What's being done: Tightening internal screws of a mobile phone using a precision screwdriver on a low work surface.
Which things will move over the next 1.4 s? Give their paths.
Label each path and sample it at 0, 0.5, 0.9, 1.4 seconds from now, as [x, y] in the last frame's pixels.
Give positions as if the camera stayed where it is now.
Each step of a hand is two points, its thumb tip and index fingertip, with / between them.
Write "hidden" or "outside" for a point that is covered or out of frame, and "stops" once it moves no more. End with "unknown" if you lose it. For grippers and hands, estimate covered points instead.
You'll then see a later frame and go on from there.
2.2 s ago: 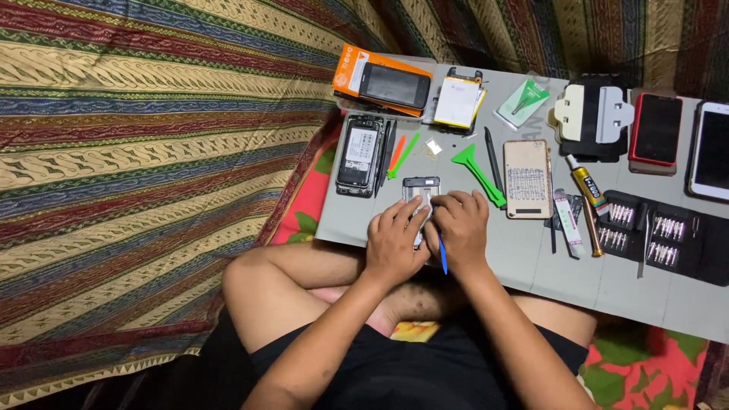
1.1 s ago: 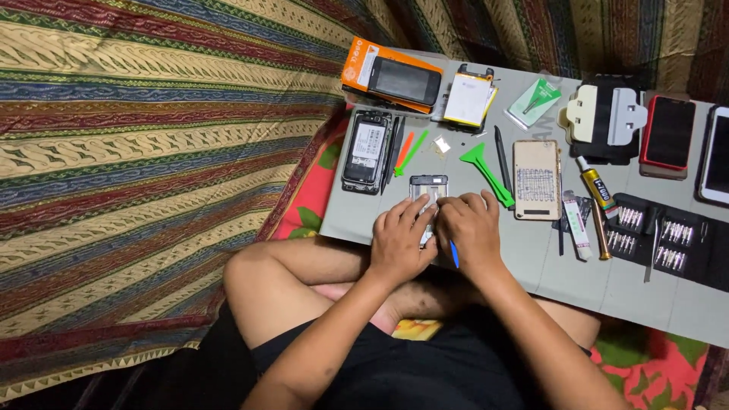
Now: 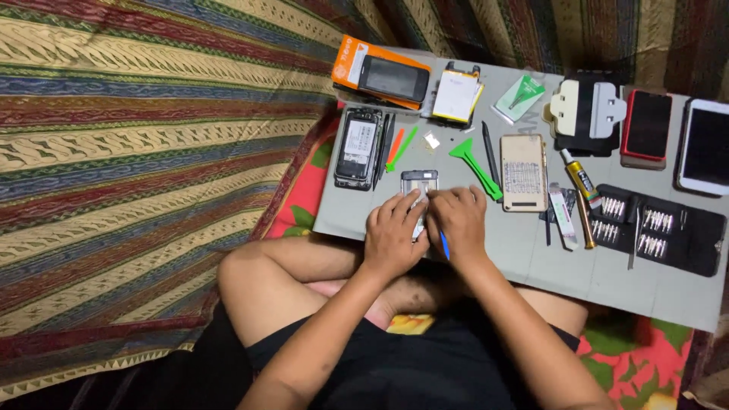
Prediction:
right hand: [426, 209]/[429, 209] [428, 208]/[432, 207] [428, 205]/[431, 205] [427, 199]/[429, 194]

